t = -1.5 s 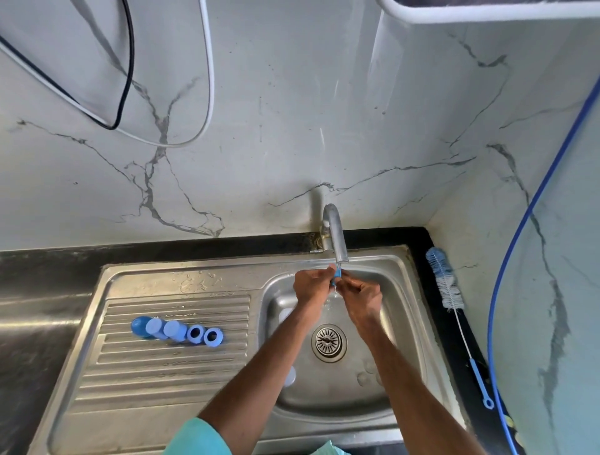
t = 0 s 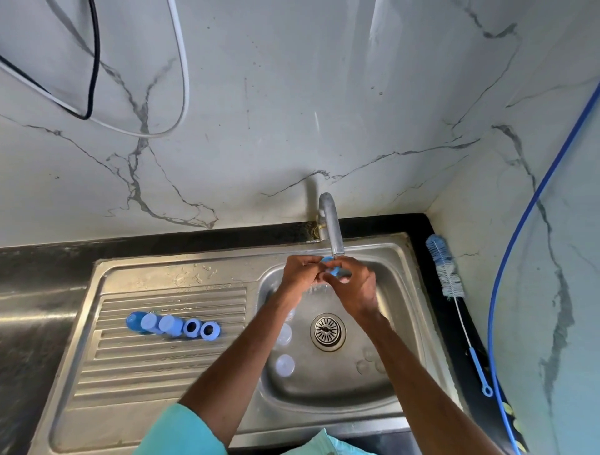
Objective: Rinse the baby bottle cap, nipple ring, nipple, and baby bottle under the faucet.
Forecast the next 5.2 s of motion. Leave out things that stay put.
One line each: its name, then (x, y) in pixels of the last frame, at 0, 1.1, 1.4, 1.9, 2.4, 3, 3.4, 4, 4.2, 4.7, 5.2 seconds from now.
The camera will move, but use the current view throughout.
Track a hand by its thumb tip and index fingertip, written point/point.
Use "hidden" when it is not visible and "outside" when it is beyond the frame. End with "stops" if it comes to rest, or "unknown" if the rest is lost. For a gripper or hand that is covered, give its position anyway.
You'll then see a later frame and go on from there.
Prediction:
light blue nipple ring: (331, 265) (330, 259) (331, 259) (340, 277) (276, 326) (230, 329) stops
clear silicone nipple: (369, 355) (369, 355) (369, 355) (369, 355) (369, 355) (369, 355) (369, 355) (361, 336) (358, 329) (350, 312) (326, 269)
left hand: (333, 266)/(330, 262) (309, 247)/(313, 247) (309, 237)/(311, 240) (333, 266)/(337, 270) (272, 321)/(272, 329) (211, 350)/(215, 356) (234, 348)/(236, 354) (317, 343)/(323, 344) (320, 338)/(326, 341) (319, 275)/(328, 253) (304, 251)/(314, 237)
right hand: (323, 275)/(329, 263) (329, 263)/(331, 262) (329, 264)/(331, 264) (352, 271)/(335, 282) (275, 312)/(273, 317) (229, 344)/(231, 320) (248, 344)/(256, 316) (372, 353)/(363, 347) (368, 352)/(369, 344) (355, 318)/(352, 306) (328, 278)/(325, 266)

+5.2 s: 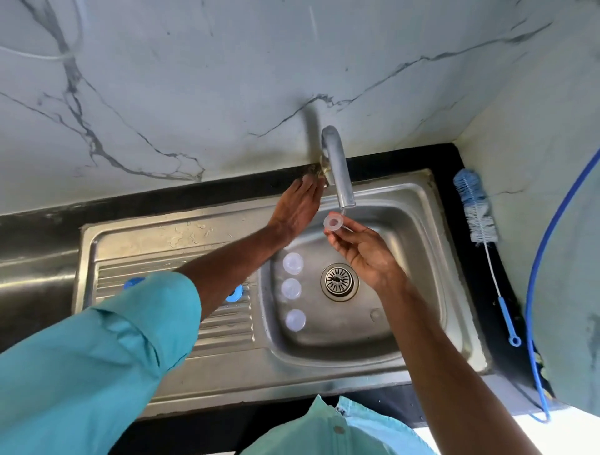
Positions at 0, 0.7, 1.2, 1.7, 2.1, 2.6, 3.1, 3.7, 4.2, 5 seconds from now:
clear silicone nipple: (333, 222) (337, 219) (341, 219) (339, 217) (342, 218) (340, 219) (342, 219) (347, 221) (346, 216) (292, 266)
left hand: (306, 201)/(318, 183) (345, 229)/(343, 216) (347, 228)/(344, 214) (334, 206)/(334, 229) (335, 216)/(332, 218) (334, 206)/(328, 228) (336, 210)/(329, 225) (311, 192)/(311, 207) (312, 187)/(315, 192) (294, 274)/(290, 266)
right hand: (336, 232)/(332, 219) (341, 213)/(343, 214) (344, 216)/(341, 215) (344, 219)/(338, 220) (350, 209)/(341, 221) (340, 213)/(337, 219) (346, 209)/(339, 226) (339, 226)/(345, 215) (341, 223)/(347, 211) (291, 254)/(280, 284)

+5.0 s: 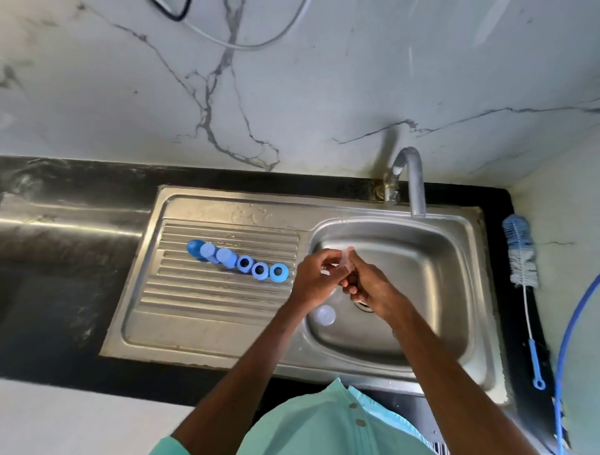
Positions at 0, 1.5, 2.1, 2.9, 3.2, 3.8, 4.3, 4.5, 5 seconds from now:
clear silicone nipple: (345, 261) (248, 291) (239, 280) stops
clear silicone nipple: (399, 332) (399, 332) (399, 332) hidden hidden (398, 264) (396, 234) (397, 231) (401, 231)
left hand: (352, 265)/(347, 259) (243, 285)/(244, 285) (238, 277)/(231, 273) (351, 310)/(363, 309) (360, 300)/(369, 303) (378, 242)/(389, 220) (370, 217)/(383, 206) (361, 220)/(376, 201) (366, 232)/(382, 193)
right hand: (351, 248)/(332, 273) (290, 295)/(290, 294) (296, 293)/(294, 293) (401, 324)/(396, 324) (395, 333)/(403, 323) (395, 267)/(402, 254) (388, 245)/(396, 238) (392, 240)/(398, 233) (395, 237)/(401, 230)

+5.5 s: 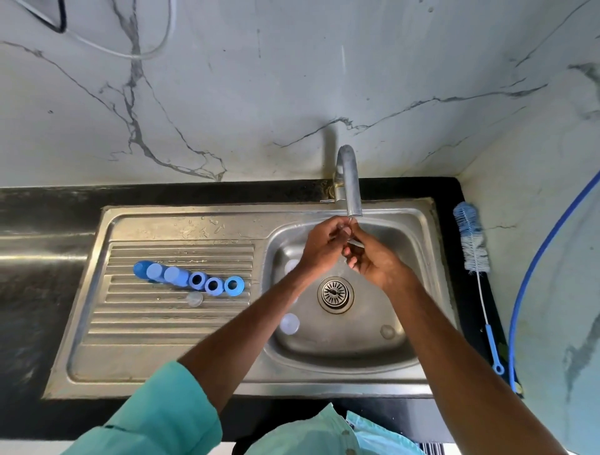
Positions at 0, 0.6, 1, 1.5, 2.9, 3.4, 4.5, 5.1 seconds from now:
clear silicone nipple: (348, 230) (350, 230) (342, 243) (354, 226) (241, 307) (206, 310) (204, 303) (204, 303)
clear silicone nipple: (387, 332) (387, 332) (387, 332) (387, 332) (387, 332) (387, 332) (387, 332) (371, 316)
left hand: (347, 231)/(353, 228) (355, 221)/(354, 235) (334, 233)/(332, 230) (317, 205)/(319, 213) (257, 311)/(246, 301) (188, 328)/(193, 326) (266, 324)/(269, 322) (345, 331)/(350, 330)
right hand: (350, 221)/(340, 235) (348, 232)/(342, 235) (346, 234)/(353, 231) (351, 229)/(356, 221) (246, 296)/(250, 298) (203, 313)/(207, 302) (289, 321)/(283, 315) (386, 327)/(388, 319)

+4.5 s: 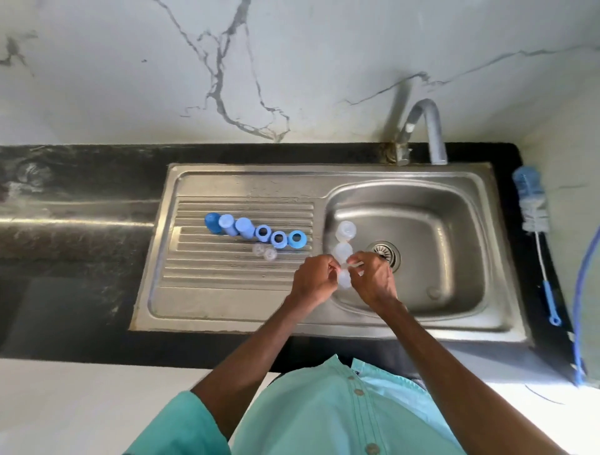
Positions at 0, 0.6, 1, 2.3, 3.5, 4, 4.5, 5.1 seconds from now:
clear silicone nipple: (434, 293) (424, 275) (416, 261) (421, 190) (422, 179) (411, 186) stops
metal faucet handle: (401, 155) (401, 155) hidden (401, 146) (411, 146) stops
left hand: (337, 271)/(339, 269) (405, 284)/(409, 283) (413, 265)/(408, 256) (384, 176)/(411, 152) (413, 172)/(415, 174) (413, 187)/(416, 181) (411, 186)/(415, 181) (411, 194)/(409, 194)
right hand: (356, 270)/(350, 264) (436, 288)/(436, 281) (420, 267)/(421, 259) (423, 195)/(421, 184) (422, 188)/(412, 185) (420, 190)/(412, 187) (420, 191)/(415, 187) (423, 188)/(422, 183)

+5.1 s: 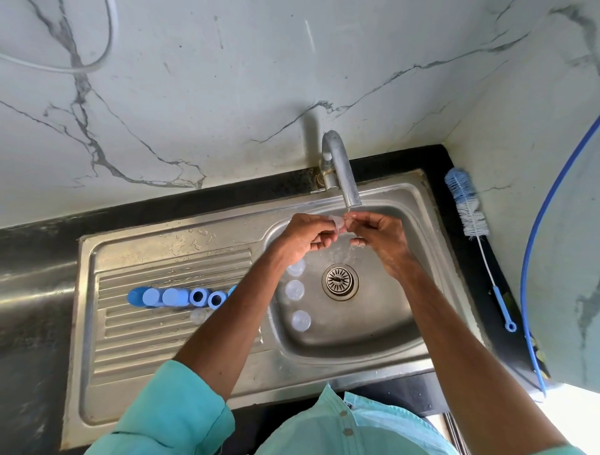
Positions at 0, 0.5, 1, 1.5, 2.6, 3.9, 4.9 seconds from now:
clear silicone nipple: (338, 223) (341, 221) (341, 224) (349, 219) (332, 239) (238, 319) (234, 318)
left hand: (340, 230)/(339, 229) (341, 224)/(343, 215) (336, 213)/(337, 227) (316, 197)/(311, 187) (327, 234)/(338, 235) (219, 339)/(226, 327) (290, 324)/(290, 327)
right hand: (349, 224)/(348, 217) (349, 215)/(345, 229) (345, 220)/(344, 216) (354, 227)/(346, 226) (337, 233)/(330, 235) (239, 326)/(244, 310) (295, 317)/(308, 318)

